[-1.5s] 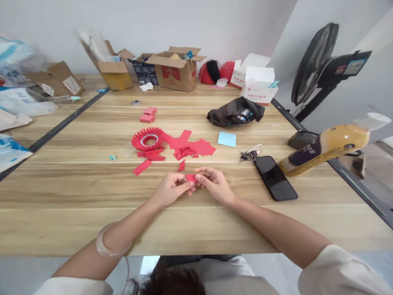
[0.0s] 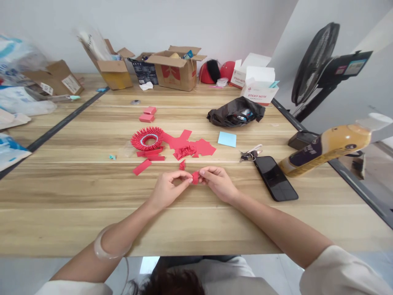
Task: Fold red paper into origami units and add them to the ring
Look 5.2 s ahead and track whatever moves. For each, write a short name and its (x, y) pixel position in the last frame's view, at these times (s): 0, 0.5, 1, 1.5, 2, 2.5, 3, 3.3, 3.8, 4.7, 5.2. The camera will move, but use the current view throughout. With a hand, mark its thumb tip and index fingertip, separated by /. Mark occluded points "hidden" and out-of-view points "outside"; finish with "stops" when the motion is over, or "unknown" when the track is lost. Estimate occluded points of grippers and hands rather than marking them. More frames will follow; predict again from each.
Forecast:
right hand: (201, 173)/(199, 176) (199, 179)/(199, 178) stops

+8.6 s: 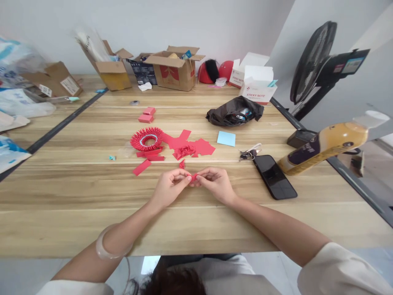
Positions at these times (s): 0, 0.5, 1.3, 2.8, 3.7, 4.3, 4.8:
small folded red paper unit: (193, 178) (191, 177) (191, 181) (196, 184) (195, 183) (194, 184) (195, 187)
left hand: (194, 179)/(193, 180) (193, 178)/(192, 177) (194, 181)/(191, 179) (193, 184)/(195, 184) (194, 179)/(194, 184) (194, 181)/(196, 185) (191, 187)/(196, 188)
right hand: (196, 178)/(195, 178) (200, 181)/(193, 181) (200, 186)/(189, 188) (197, 183)/(200, 184) (195, 182)/(196, 183) (196, 184)/(197, 183) (197, 187)/(197, 185)

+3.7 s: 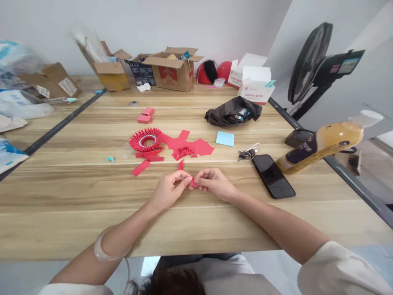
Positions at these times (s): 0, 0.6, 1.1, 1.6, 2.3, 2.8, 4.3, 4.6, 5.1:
left hand: (192, 179)/(193, 184) (193, 181)/(195, 185) (190, 187)/(195, 188) (194, 183)/(191, 188) stops

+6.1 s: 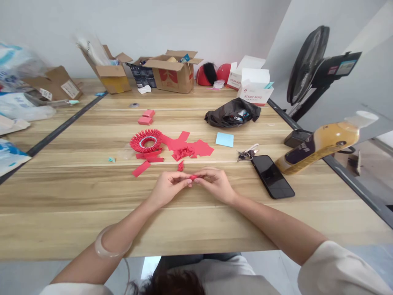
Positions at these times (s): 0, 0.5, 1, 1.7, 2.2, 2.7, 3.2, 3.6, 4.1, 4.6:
small folded red paper unit: (193, 177) (193, 178) (192, 182) (195, 152) (197, 134) stops
red rectangular paper strip: (141, 168) (141, 168) (141, 168) (142, 165) (160, 164) (191, 190) (191, 183) (188, 178) (191, 182) (190, 185)
left hand: (191, 182)/(194, 179) (191, 182)/(192, 183) (191, 186)/(194, 188) (147, 161)/(145, 157) (165, 171)/(163, 171) (195, 192)/(193, 180) (191, 182)/(191, 180) (192, 181)/(185, 179) (190, 183)/(190, 189) (191, 183)/(191, 189)
right hand: (196, 180)/(192, 177) (196, 181)/(193, 182) (196, 183)/(192, 186) (206, 162)/(204, 156) (201, 169)/(200, 174) (194, 185)/(195, 188) (196, 179)/(198, 176) (193, 184)/(193, 184) (194, 183)/(195, 183) (194, 187)/(191, 181)

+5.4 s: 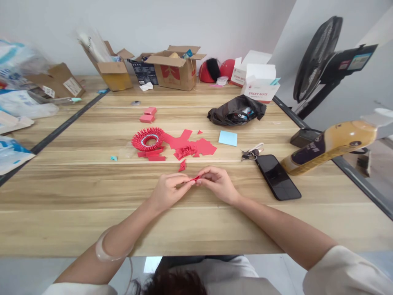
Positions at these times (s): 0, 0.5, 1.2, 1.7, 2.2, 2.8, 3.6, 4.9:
right hand: (198, 183)/(199, 179) (199, 182)/(198, 179) (199, 185)/(198, 185) (199, 187)/(201, 189) (201, 185)/(200, 183) stops

